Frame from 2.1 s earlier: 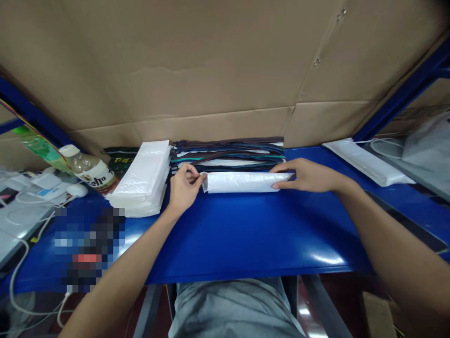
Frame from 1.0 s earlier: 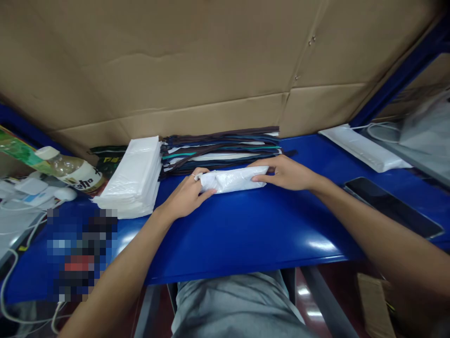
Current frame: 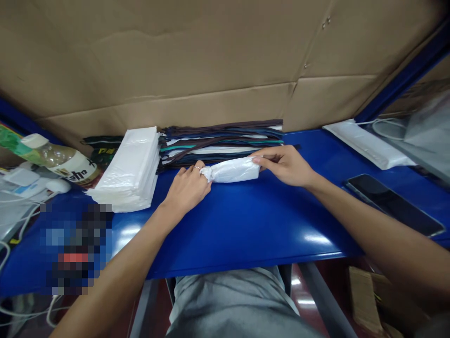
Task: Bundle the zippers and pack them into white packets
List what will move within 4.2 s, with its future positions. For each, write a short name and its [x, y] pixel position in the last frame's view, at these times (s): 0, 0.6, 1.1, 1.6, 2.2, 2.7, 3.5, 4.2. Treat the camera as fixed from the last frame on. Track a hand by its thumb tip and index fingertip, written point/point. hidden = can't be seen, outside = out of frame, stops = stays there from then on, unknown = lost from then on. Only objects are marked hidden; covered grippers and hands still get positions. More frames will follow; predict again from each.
white padded packet: [232, 170] [227, 170] [223, 165] [223, 163] [292, 125] [261, 166] [113, 156] [124, 155]
bundle of assorted zippers: hidden hidden hidden hidden [209, 169] [199, 183] stops
left hand: [209, 181]/[206, 177] [201, 179]/[202, 175] [196, 172]/[198, 165] [204, 176]/[200, 165] [204, 178]/[195, 179] [205, 163]/[201, 152] [125, 152]/[112, 146] [153, 162]/[136, 142]
right hand: [255, 162]/[247, 164] [252, 164]/[245, 163] [251, 166]/[246, 169] [256, 156]/[253, 163] [321, 111]/[306, 117] [291, 127]/[291, 127] [269, 146]/[260, 150] [244, 164]/[244, 160]

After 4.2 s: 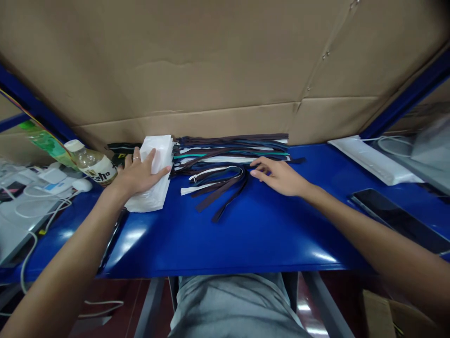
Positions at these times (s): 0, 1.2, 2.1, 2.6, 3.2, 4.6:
white padded packet: [373, 161] [373, 161] [373, 161] [357, 146] [255, 178] [250, 175]
bundle of assorted zippers: [219, 184] [242, 164] [242, 137] hidden hidden hidden
left hand: [169, 167]/[154, 149] [198, 176]/[197, 178] [190, 147]/[191, 147] [219, 175]/[215, 177] [223, 171]/[223, 167] [231, 191]/[221, 185]
right hand: [251, 173]/[251, 169] [267, 176]/[269, 179] [293, 136]/[285, 134] [364, 156]/[376, 144] [270, 184]/[253, 169] [264, 183]/[258, 173]

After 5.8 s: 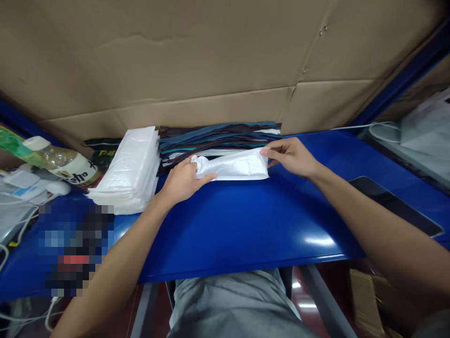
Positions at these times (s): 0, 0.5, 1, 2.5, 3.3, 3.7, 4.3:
white padded packet: [232, 166] [277, 141] hidden hidden [105, 157] stops
bundle of assorted zippers: hidden [212, 160] [208, 176] [215, 178] [229, 168] [221, 134] [221, 133]
left hand: [215, 176]/[197, 180] [204, 169]/[195, 173] [206, 168]/[203, 152] unknown
right hand: [262, 152]/[259, 157] [299, 119]/[300, 123] unknown

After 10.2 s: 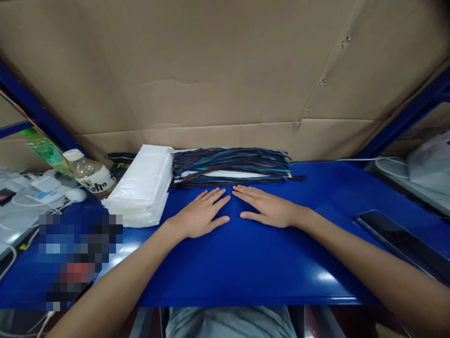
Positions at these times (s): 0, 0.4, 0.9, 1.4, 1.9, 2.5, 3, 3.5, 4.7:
brown zipper: hidden hidden hidden [214, 163] [225, 160] [242, 172] [248, 181] [246, 184] [240, 208]
left hand: [230, 220]/[231, 198] [225, 206]/[228, 191] [188, 181]/[188, 168] [189, 175]/[189, 171] [202, 177]/[203, 176] [233, 205]/[230, 210] [216, 194]/[211, 198] [199, 194]/[193, 193] [237, 212]/[231, 216]

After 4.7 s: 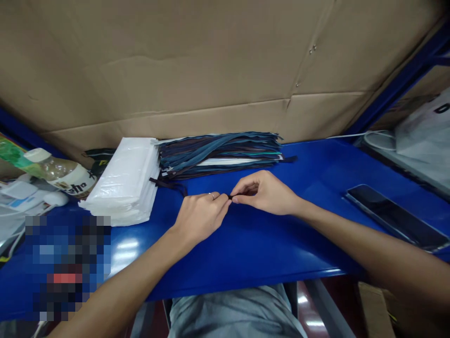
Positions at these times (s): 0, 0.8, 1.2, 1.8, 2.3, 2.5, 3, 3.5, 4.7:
brown zipper: [231, 197] [233, 178] [236, 191] [230, 191] [231, 189] [231, 189] [231, 189] [231, 189] hidden
teal zipper: hidden hidden hidden hidden [212, 146] [212, 145] [224, 142] [240, 147] [250, 145]
left hand: [228, 202]/[223, 205] [187, 189]/[184, 194] [179, 199]/[171, 202] [182, 196]/[177, 191] [172, 165]/[170, 163] [174, 166]/[172, 166] [203, 166]/[197, 167] [231, 192]/[228, 190] [216, 188]/[216, 187]
right hand: [233, 201]/[231, 200] [284, 172]/[275, 164] [301, 176]/[298, 167] [253, 192]/[244, 192] [251, 193]/[244, 192] [251, 193]/[245, 192] [243, 188]/[233, 185] [241, 187]/[232, 187] [213, 193]/[202, 180]

